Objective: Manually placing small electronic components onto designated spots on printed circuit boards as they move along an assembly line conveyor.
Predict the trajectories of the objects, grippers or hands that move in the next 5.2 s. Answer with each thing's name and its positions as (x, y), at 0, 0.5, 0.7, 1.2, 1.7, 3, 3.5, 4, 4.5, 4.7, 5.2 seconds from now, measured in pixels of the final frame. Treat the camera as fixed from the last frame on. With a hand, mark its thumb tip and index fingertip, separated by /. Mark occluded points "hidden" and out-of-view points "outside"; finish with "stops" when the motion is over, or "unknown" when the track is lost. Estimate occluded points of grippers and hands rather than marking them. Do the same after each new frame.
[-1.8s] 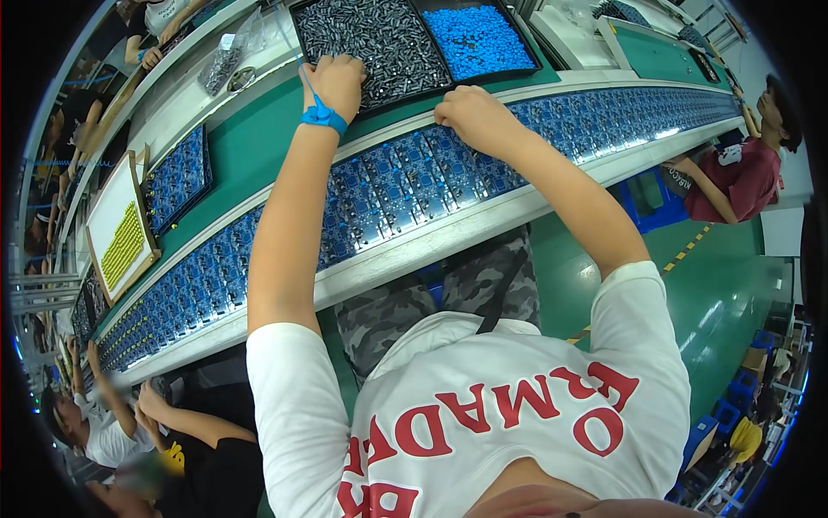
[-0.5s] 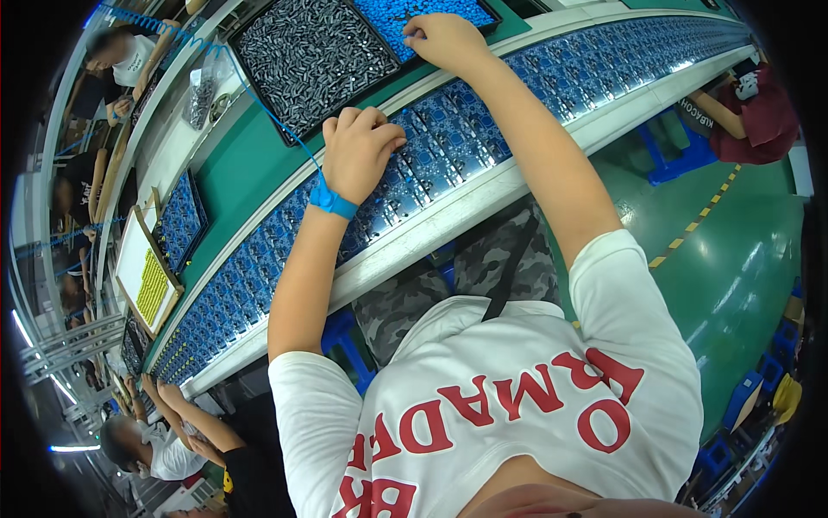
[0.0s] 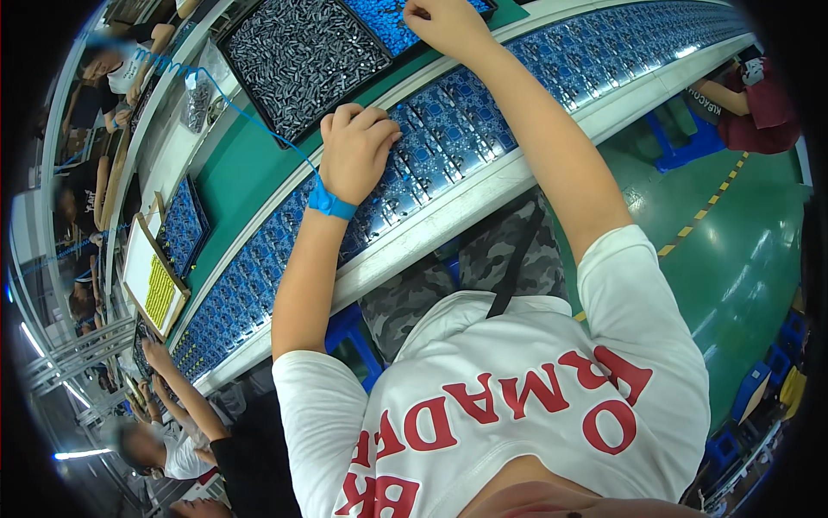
small black capacitor: hidden hidden hidden hidden hidden (380, 155) (412, 162) hidden hidden hidden hidden
left hand: (394, 135)/(396, 130) (397, 136)/(396, 134) (400, 134)/(398, 132) (372, 107)/(374, 99) (314, 78)/(309, 77) (370, 157)/(377, 147) (403, 164)/(411, 155) (409, 162)/(415, 157) (410, 163)/(415, 158) (380, 122)/(382, 114) (309, 84)/(305, 79)
right hand: (407, 14)/(410, 15) (411, 15)/(414, 13) (420, 12)/(417, 8) (426, 105)/(414, 105) (426, 123)/(419, 119) (422, 124)/(414, 118) (393, 34)/(395, 33) (394, 17)/(397, 21) (414, 36)/(404, 38) (431, 112)/(415, 93) (447, 147)/(439, 143)

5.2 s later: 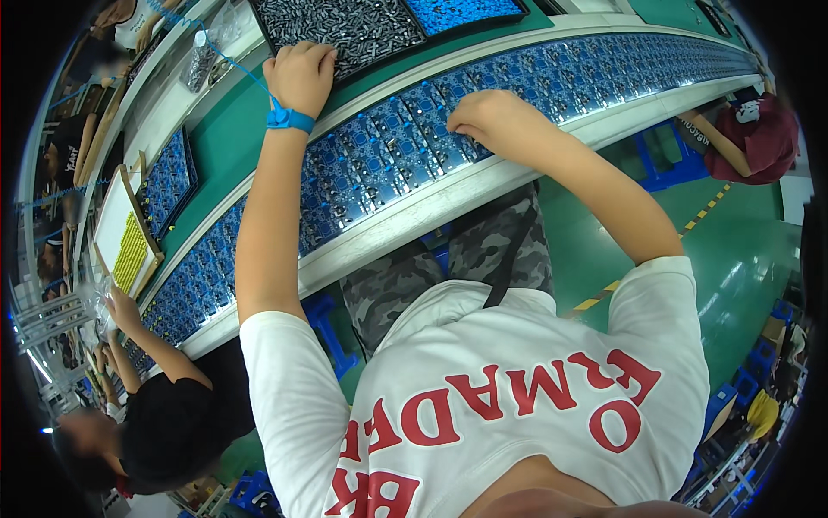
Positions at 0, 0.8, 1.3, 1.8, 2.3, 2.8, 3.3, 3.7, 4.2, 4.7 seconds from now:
small black capacitor: hidden (371, 106) (397, 130) hidden hidden hidden hidden hidden hidden hidden
small black capacitor: hidden hidden hidden hidden hidden hidden hidden (369, 61) (406, 92) (400, 94)
left hand: (331, 50)/(327, 45) (365, 111)/(369, 101) (391, 135)/(393, 125) (430, 167)/(438, 162) (431, 167)/(438, 159) (428, 138)/(432, 129) (343, 53)/(340, 44) (363, 62)/(366, 57) (399, 92)/(406, 84) (395, 95)/(400, 88)
right hand: (460, 130)/(453, 126) (459, 142)/(456, 138) (421, 17)/(427, 20) (427, 4)/(431, 10) (430, 2)/(433, 8) (448, 7)/(445, 7) (458, 65)/(454, 61) (458, 64)/(457, 62) (456, 65)/(456, 62) (451, 61)/(449, 61)

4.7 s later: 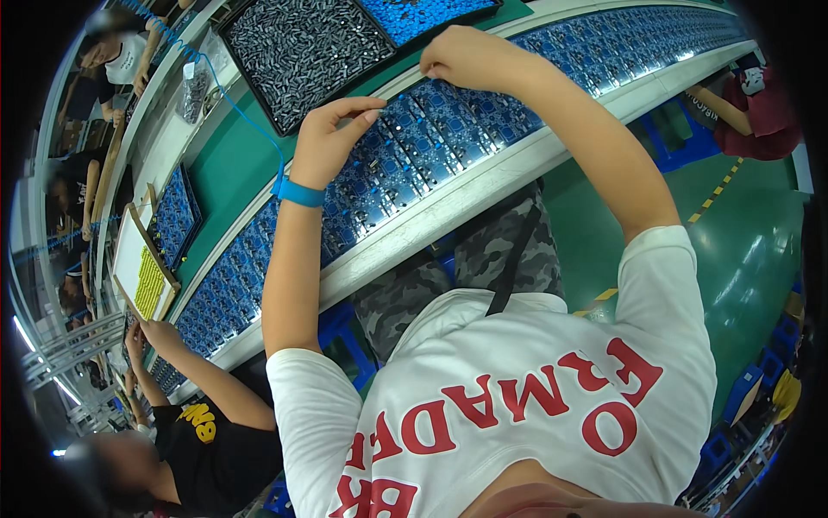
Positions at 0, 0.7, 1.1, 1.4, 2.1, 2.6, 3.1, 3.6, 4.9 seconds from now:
small black capacitor: hidden hidden hidden hidden hidden (395, 103) (438, 122) hidden hidden
left hand: (376, 112)/(382, 103) (420, 107)/(425, 107) (423, 107)/(427, 104) (353, 82)/(357, 70) (309, 77)/(307, 79) (388, 102)/(390, 96) (431, 121)/(435, 110) (435, 134)/(444, 131) (361, 91)/(364, 84)
right hand: (431, 66)/(430, 67) (397, 25)/(398, 26) (394, 19)/(397, 18) (425, 16)/(427, 13) (458, 94)/(456, 90) (454, 94)/(445, 88) (404, 24)/(407, 21) (409, 16)/(410, 14) (479, 122)/(468, 118)

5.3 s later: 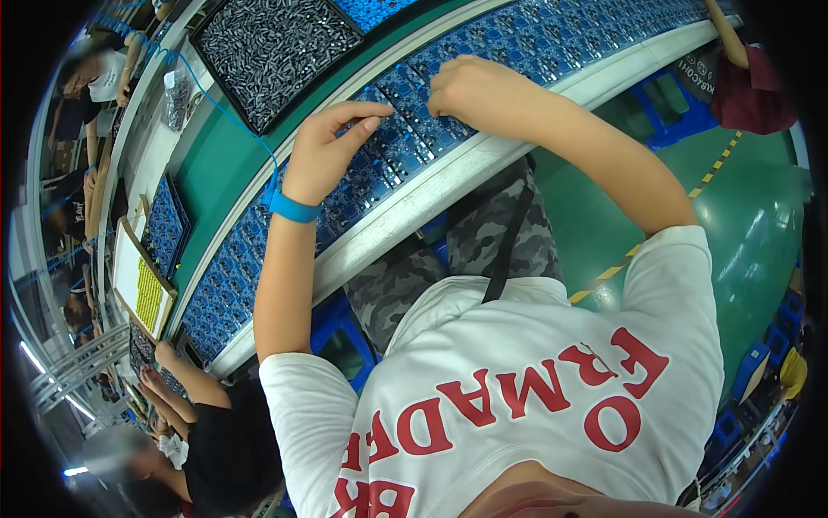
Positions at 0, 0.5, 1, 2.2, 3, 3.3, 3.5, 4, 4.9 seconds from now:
left hand: (377, 120)/(384, 111) (419, 145)/(420, 139) (420, 150)/(423, 144) (421, 150)/(420, 146) (407, 174)/(391, 180) (426, 164)/(408, 163) (432, 166)/(416, 158) (474, 155)/(467, 143) (404, 170)/(397, 149)
right hand: (445, 106)/(442, 106) (365, 12)/(367, 11) outside (647, 22)/(651, 26) (622, 23)/(624, 23) (632, 14)/(637, 14) (634, 13)/(638, 15) (643, 32)/(643, 27) (580, 64)/(579, 58)

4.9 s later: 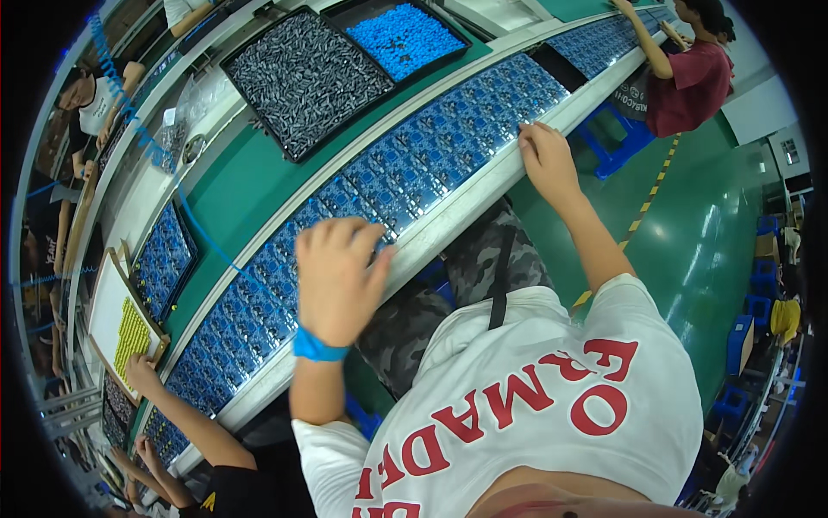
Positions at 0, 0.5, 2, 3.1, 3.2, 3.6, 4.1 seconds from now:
left hand: (387, 245)/(381, 227) (314, 122)/(312, 115) (330, 193)/(332, 183) (351, 184)/(367, 177) (358, 183)/(371, 176) (294, 134)/(294, 130) (310, 142)/(304, 145)
right hand: (526, 139)/(525, 133) (447, 179)/(440, 177) (358, 92)/(360, 93) (377, 55)/(379, 53) (383, 49)/(385, 48) (360, 91)/(356, 86) (383, 168)/(377, 168)

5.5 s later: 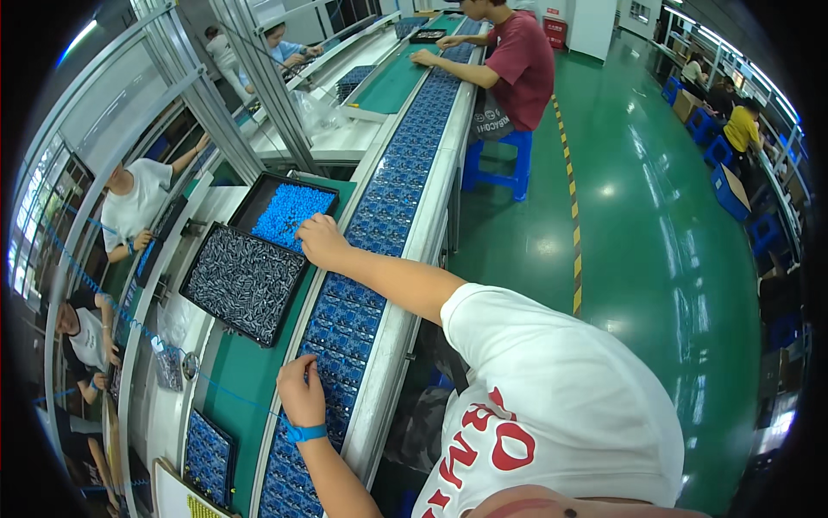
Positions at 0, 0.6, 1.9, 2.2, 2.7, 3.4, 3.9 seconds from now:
left hand: (310, 363)/(309, 356) (315, 357)/(315, 351) (327, 363)/(330, 358) (327, 360)/(330, 356) (333, 364)/(338, 358) (362, 359)/(364, 353) (333, 353)/(334, 345)
right hand: (303, 242)/(296, 238) (302, 237)/(297, 236) (307, 233)/(301, 237) (307, 230)/(302, 233) (307, 229)/(302, 231) (326, 195)/(323, 190) (309, 237)/(303, 228)

